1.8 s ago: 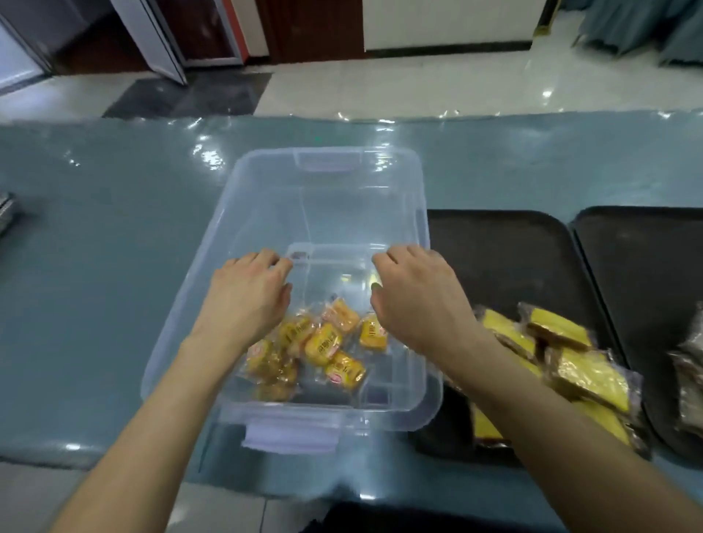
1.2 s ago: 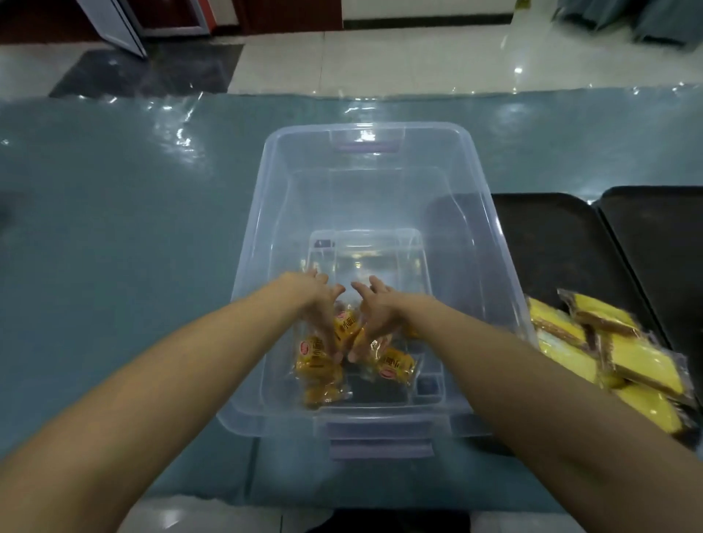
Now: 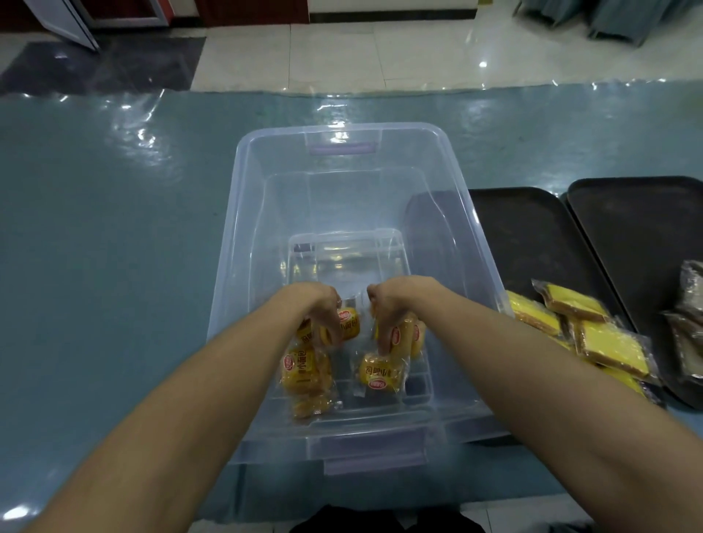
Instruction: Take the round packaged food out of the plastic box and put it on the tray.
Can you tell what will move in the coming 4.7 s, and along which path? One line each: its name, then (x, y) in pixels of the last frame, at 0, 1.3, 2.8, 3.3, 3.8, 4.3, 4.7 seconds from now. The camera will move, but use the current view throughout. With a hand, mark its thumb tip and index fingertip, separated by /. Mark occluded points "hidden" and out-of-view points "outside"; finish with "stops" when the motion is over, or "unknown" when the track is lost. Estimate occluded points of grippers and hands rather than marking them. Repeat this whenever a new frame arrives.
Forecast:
bunch of wrapped round buns: (333, 325) (588, 190) outside outside outside stops
bunch of wrapped round buns: (395, 333) outside outside outside outside stops
left hand: (339, 343)/(332, 311) (667, 205)/(601, 148) outside outside outside outside (695, 293)/(677, 282)
right hand: (380, 355)/(373, 298) (692, 285)/outside outside outside outside outside outside

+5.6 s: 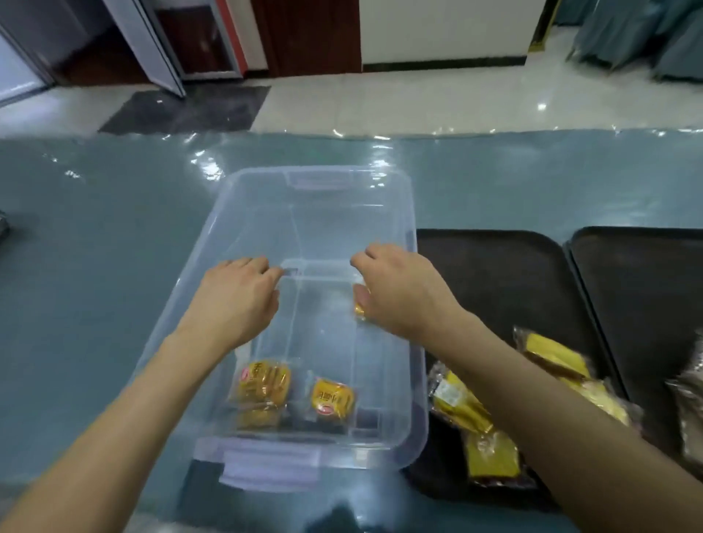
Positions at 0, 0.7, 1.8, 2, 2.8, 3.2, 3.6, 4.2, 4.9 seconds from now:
bunch of wrapped round buns: (263, 393) (263, 393) (257, 397) (257, 384) (267, 407) (260, 416) (266, 405) (277, 348) (282, 288)
bunch of wrapped round buns: (332, 399) (332, 399) (356, 414) (360, 355) (356, 306) (354, 307) (354, 306) (351, 304) (324, 246)
left hand: (263, 299)/(264, 286) (245, 352)/(274, 334) (254, 398)/(269, 376) (262, 386)/(259, 362) (265, 388)/(302, 394) (281, 433)/(261, 408) (272, 425)/(275, 380) (297, 393)/(285, 362) (294, 316)/(285, 282)
right hand: (368, 283)/(370, 276) (354, 351)/(356, 322) (352, 423)/(360, 401) (355, 366)/(360, 342) (348, 308)/(356, 285) (347, 311)/(353, 283) (346, 312)/(352, 281) (345, 307)/(351, 279) (326, 253)/(338, 223)

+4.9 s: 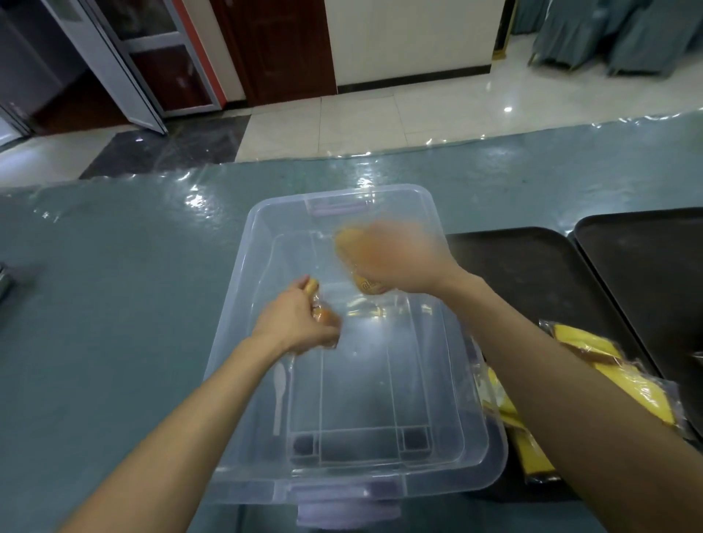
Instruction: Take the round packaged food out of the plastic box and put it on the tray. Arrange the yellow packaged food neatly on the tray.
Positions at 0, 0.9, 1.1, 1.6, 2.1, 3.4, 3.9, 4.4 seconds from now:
bunch of wrapped round buns: (320, 308) outside outside outside outside hidden hidden hidden
bunch of wrapped round buns: (360, 262) outside outside outside outside hidden hidden hidden
wrapped yellow cake slice: (585, 342) (585, 342) (585, 342) (585, 342) (585, 342) (585, 342) (563, 337) (559, 319)
left hand: (334, 335)/(316, 302) outside outside outside outside (597, 367)/(581, 353) (520, 353)/(498, 332) (512, 344)/(494, 333)
right hand: (362, 269)/(367, 239) outside outside outside outside outside/(696, 344) (571, 342)/(571, 315) (562, 307)/(566, 304)

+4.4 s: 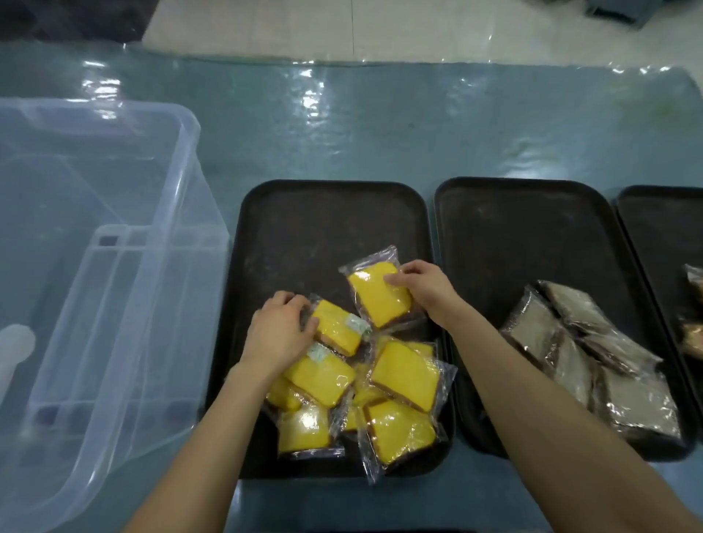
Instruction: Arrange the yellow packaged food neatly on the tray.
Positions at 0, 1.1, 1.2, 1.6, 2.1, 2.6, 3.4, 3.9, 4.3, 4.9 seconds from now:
wrapped yellow cake slice: (379, 291) (378, 233) (380, 226) (382, 213) stops
wrapped yellow cake slice: (337, 326) (337, 326) (337, 326) (337, 326) (337, 326) (336, 323) (340, 272) (289, 202) stops
left hand: (317, 316)/(309, 302) (357, 252)/(353, 226) (359, 242)/(356, 219) (354, 229)/(358, 206) (356, 234)/(359, 204) (324, 309)/(310, 312) (315, 293)/(315, 261) (266, 233)/(271, 211) (258, 228)/(268, 210) (329, 312)/(324, 281)
right hand: (382, 279)/(393, 276) (399, 255)/(401, 230) (401, 247)/(404, 221) (402, 234)/(407, 208) (403, 233)/(410, 205) (380, 268)/(380, 271) (350, 303)/(362, 260) (310, 224)/(311, 197) (307, 231)/(311, 204) (373, 336)/(370, 321)

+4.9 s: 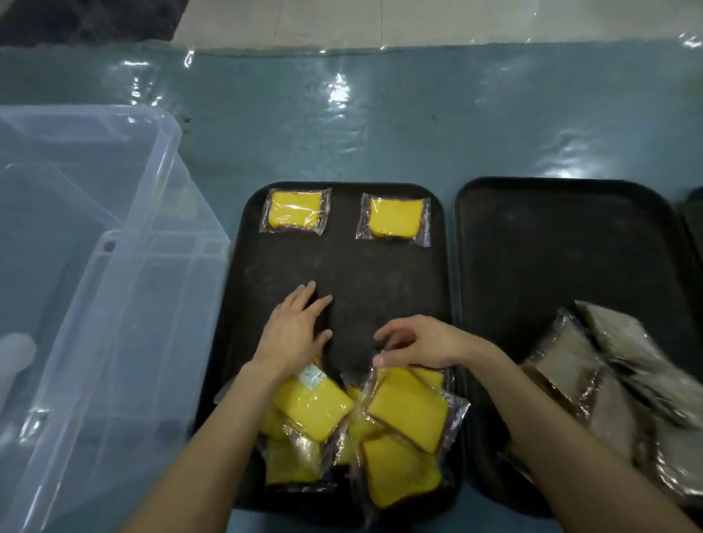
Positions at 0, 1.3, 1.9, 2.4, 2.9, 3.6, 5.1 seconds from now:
wrapped yellow cake slice: (409, 408) (392, 273) (395, 262) stops
wrapped yellow cake slice: (312, 401) (312, 401) (312, 401) (312, 401) (312, 401) (321, 357) (284, 262)
left hand: (331, 328)/(328, 292) (363, 297)/(366, 262) (372, 294)/(368, 260) (340, 299)/(337, 282) (282, 359)/(271, 353) (262, 329)/(267, 330) (268, 280)/(251, 262)
right hand: (373, 362)/(373, 342) (416, 296)/(419, 270) (420, 287)/(421, 258) (409, 307)/(405, 299) (374, 350)/(377, 328) (326, 358)/(341, 339) (310, 281)/(317, 263)

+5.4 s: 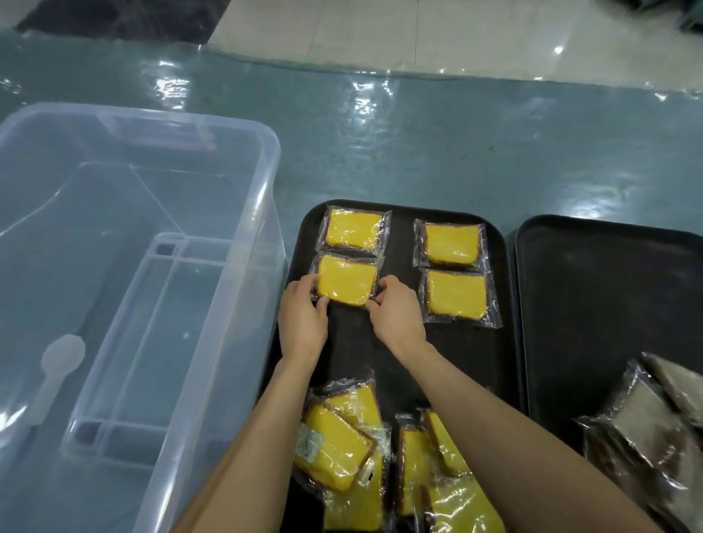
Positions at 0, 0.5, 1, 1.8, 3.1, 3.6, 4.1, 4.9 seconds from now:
wrapped yellow cake slice: (448, 443) (448, 443) (448, 443) (448, 443) (441, 368) (442, 346) stops
wrapped yellow cake slice: (416, 467) (416, 467) (416, 467) (416, 467) (416, 467) (416, 467) (416, 467) (381, 337)
left hand: (324, 296)/(319, 278) (377, 322)/(361, 279) (377, 320)/(363, 277) (442, 354)/(443, 310) (412, 384)/(423, 339) (416, 374)/(424, 332) (394, 363)/(392, 343) (318, 380)/(320, 366)
right hand: (369, 301)/(379, 283) (421, 316)/(457, 280) (417, 308)/(445, 280) (466, 367)/(475, 339) (454, 412)/(473, 355) (467, 373)/(471, 333) (431, 424)/(433, 386) (410, 334)/(418, 326)

